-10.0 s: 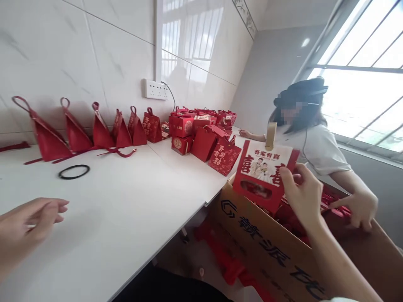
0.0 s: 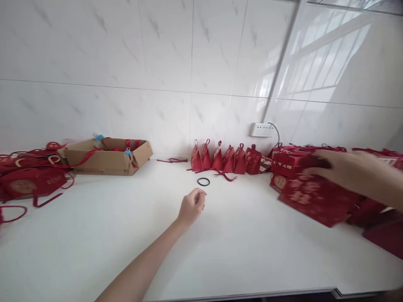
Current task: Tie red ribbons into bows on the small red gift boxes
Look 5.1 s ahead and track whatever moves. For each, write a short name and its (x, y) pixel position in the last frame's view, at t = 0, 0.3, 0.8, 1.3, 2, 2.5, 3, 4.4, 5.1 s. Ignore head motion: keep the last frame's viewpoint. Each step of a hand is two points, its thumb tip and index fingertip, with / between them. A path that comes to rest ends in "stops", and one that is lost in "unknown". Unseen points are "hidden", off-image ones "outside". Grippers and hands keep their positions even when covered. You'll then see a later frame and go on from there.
red patterned gift pouch with gold characters: (317, 193) (235, 202) (214, 206) (215, 206) (220, 208) (215, 212) stops
left hand: (203, 194)/(206, 198) (219, 186)/(215, 176) (211, 188)/(210, 189) (212, 187)/(211, 190) (217, 199)/(223, 193) (215, 187)/(214, 192) (215, 188)/(214, 194) (212, 193)/(213, 194) (213, 194)/(214, 187)
right hand: (303, 147)/(304, 151) (230, 185)/(224, 179) (216, 187)/(214, 187) (219, 187)/(214, 186) (223, 187)/(216, 188) (220, 193)/(223, 187) (219, 193)/(218, 194) stops

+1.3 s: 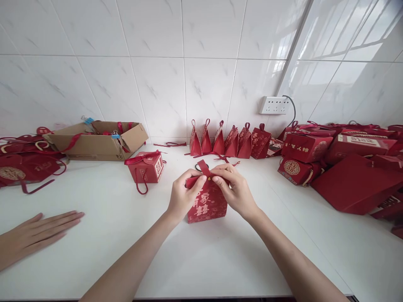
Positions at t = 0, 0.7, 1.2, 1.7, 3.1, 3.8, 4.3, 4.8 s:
red patterned gift pouch with gold characters: (207, 199) (212, 202) (207, 206) stops
left hand: (204, 176)/(204, 180) (208, 192)/(217, 184) (207, 177)/(207, 182) (207, 178)/(207, 184) (203, 183)/(204, 184) (205, 185)/(207, 176) (204, 184)/(207, 185) (205, 185)/(207, 186)
right hand: (213, 177)/(207, 176) (217, 177)/(210, 177) (214, 183)/(217, 177) (212, 183)/(212, 184) (212, 183)/(210, 187) (213, 183)/(211, 187) (214, 186)/(211, 186) (213, 183)/(214, 189)

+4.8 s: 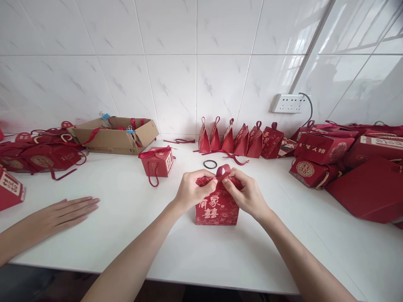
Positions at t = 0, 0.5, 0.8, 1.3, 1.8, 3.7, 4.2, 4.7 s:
right hand: (223, 179)/(223, 184) (223, 182)/(221, 181) (223, 180)/(224, 184) (226, 171)/(225, 171) (227, 167)/(234, 175) unknown

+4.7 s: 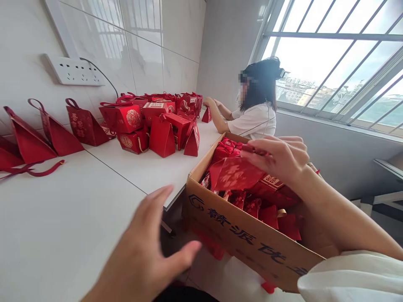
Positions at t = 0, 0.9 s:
red patterned gift pouch with gold characters: (236, 173) (242, 183)
right hand: (242, 154)/(245, 149) (258, 178)/(245, 167)

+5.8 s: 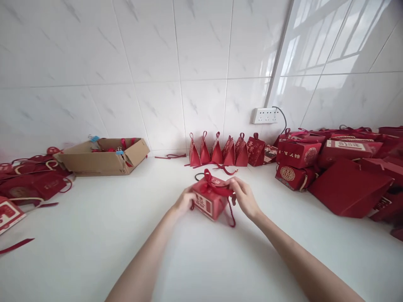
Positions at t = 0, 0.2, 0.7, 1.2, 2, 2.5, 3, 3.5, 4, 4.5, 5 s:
small red gift box with ribbon bow and cord handles: (210, 199) (210, 194) (212, 207) (218, 204) (211, 204) (213, 208) (216, 210) (215, 209) (215, 209) (215, 209) (216, 205)
left hand: (197, 195)/(202, 189) (190, 180)/(191, 177) (197, 177)/(206, 177) (202, 183)/(198, 184) (199, 179)/(196, 183) (196, 182)/(194, 185) (200, 188)/(195, 193) (199, 188)/(194, 190) (197, 186)/(195, 189) (192, 185)/(187, 191) (154, 178)/(153, 183)
right hand: (231, 175)/(225, 185) (237, 176)/(230, 182) (228, 181)/(223, 177) (239, 175)/(240, 193) (229, 206)/(231, 211) (223, 204)/(235, 216) (228, 206)/(242, 221) (231, 193)/(236, 216) (232, 213)/(232, 211) (233, 200)/(234, 202) (280, 171)/(287, 179)

